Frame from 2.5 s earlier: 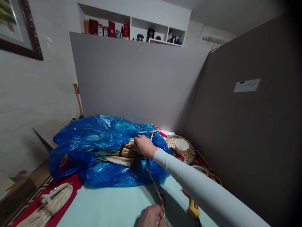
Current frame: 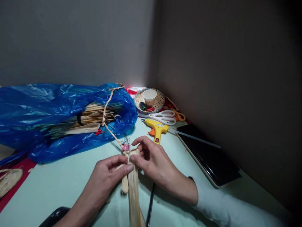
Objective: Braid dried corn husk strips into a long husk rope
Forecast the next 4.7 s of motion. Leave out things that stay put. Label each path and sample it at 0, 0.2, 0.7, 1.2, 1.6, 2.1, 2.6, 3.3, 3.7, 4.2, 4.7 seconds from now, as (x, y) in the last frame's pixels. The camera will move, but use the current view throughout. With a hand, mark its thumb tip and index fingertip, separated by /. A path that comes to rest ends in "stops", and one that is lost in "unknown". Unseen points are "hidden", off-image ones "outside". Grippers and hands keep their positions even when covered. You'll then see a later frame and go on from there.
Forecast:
braided corn husk rope: (126, 156) (124, 154) (124, 154) (124, 156) (125, 159) (124, 160) (124, 159) (120, 158) (121, 155) (123, 154) (124, 154)
wide dried corn husk strip: (134, 189) (132, 189) (136, 192) (125, 201) (144, 184) (206, 150) (199, 155) (185, 163) (186, 150) stops
narrow dried corn husk strip: hidden hidden hidden hidden hidden hidden hidden hidden (146, 179) (129, 172) (137, 167)
left hand: (136, 167)/(133, 166) (133, 166)/(132, 166) (134, 166)/(131, 168) (132, 168)/(132, 166) (133, 165)/(129, 172) (132, 165)/(129, 170) (131, 163)/(128, 168) (122, 159)/(122, 150) (124, 161)/(124, 157) (126, 160)/(128, 153) (125, 160)/(126, 154)
right hand: (132, 158)/(132, 148) (129, 167)/(132, 161) (131, 166)/(132, 165) (128, 174)/(131, 164) (155, 155)/(160, 155) (220, 102)/(218, 104) (185, 121)/(178, 111) (163, 130)/(163, 140) (134, 167)/(141, 175) (128, 172)/(134, 181) (131, 172)/(142, 175)

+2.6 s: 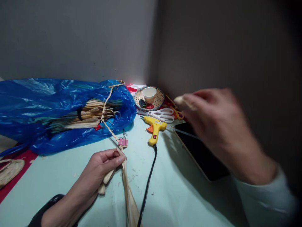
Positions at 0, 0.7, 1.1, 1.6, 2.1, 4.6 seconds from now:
wide dried corn husk strip: (194, 152) (180, 159) (182, 147) stops
narrow dried corn husk strip: hidden hidden (142, 172) (126, 165) (133, 160) hidden
left hand: (128, 157)/(125, 162) (119, 152)/(120, 145) (122, 154)/(122, 151) (123, 153)/(125, 148) (122, 153)/(124, 148) (124, 158)/(125, 158)
right hand: (181, 117)/(175, 108) (159, 124)/(159, 134) (131, 160)/(137, 168) (125, 164)/(130, 173) (127, 165)/(138, 168) (114, 177)/(117, 183)

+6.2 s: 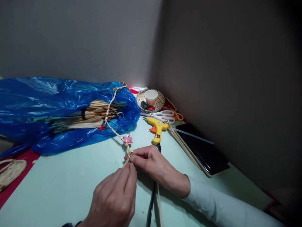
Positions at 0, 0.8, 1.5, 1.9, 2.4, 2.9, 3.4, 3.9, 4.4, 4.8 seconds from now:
left hand: (132, 180)/(142, 169) (134, 156)/(127, 171) (133, 157)/(137, 159) (138, 161)/(137, 160) (129, 163)/(128, 171) (134, 170)/(133, 177) (136, 161)/(132, 164) (134, 160)/(128, 173) (134, 160)/(135, 161) (135, 166)/(135, 166)
right hand: (129, 158)/(136, 170) (138, 163)/(139, 169) (136, 156)/(135, 159) (130, 160)/(136, 169) (133, 159)/(133, 175) (132, 159)/(130, 174) (134, 163)/(133, 177) (140, 173)/(137, 175) (134, 160)/(133, 166) (134, 162)/(137, 176)

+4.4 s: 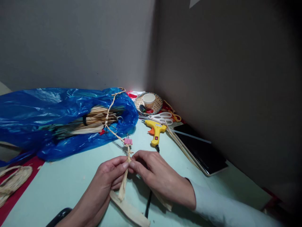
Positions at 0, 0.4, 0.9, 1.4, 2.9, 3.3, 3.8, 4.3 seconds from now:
left hand: (132, 162)/(134, 162) (134, 168)/(134, 168) (136, 180)/(137, 188) (129, 159)/(128, 155) (134, 171)/(130, 163) (130, 172)/(126, 178) unknown
right hand: (132, 161)/(132, 168) (133, 164)/(136, 178) (132, 166)/(139, 180) (133, 167)/(130, 178) (129, 165)/(133, 177) (131, 166)/(131, 178) (137, 171)/(147, 179) (135, 173)/(142, 184)

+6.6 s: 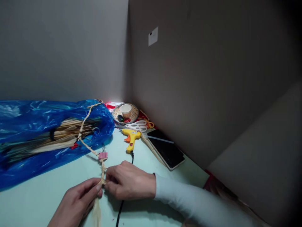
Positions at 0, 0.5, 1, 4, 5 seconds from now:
braided corn husk rope: (103, 171) (102, 170) (102, 169) (96, 170) (96, 166)
wide dried corn husk strip: (152, 149) (152, 149) (152, 149) (139, 162) (109, 174)

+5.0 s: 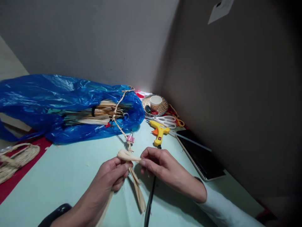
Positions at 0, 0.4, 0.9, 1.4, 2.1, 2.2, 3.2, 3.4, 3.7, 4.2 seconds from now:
braided corn husk rope: (129, 149) (130, 148) (129, 148) (130, 150) (130, 147) (130, 146) (129, 140) stops
wide dried corn husk strip: (142, 161) (141, 166) (136, 165) (135, 170) (143, 164) (143, 164) (145, 175) (144, 176) (143, 176) (141, 177)
left hand: (134, 162)/(133, 166) (135, 161)/(134, 167) (135, 160)/(132, 169) (136, 163)/(133, 170) (137, 163)/(137, 164) (137, 164)/(135, 167) (136, 164)/(132, 164) (138, 165)/(136, 169) (141, 169)/(138, 170) (140, 169)/(139, 163)
right hand: (141, 161)/(143, 169) (144, 169)/(146, 169) (137, 167)/(140, 173) (135, 168)/(141, 184) (141, 157)/(143, 167) (141, 155)/(144, 166) (138, 165)/(142, 150) (136, 165)/(142, 151) (136, 163)/(140, 153) (134, 171)/(137, 157)

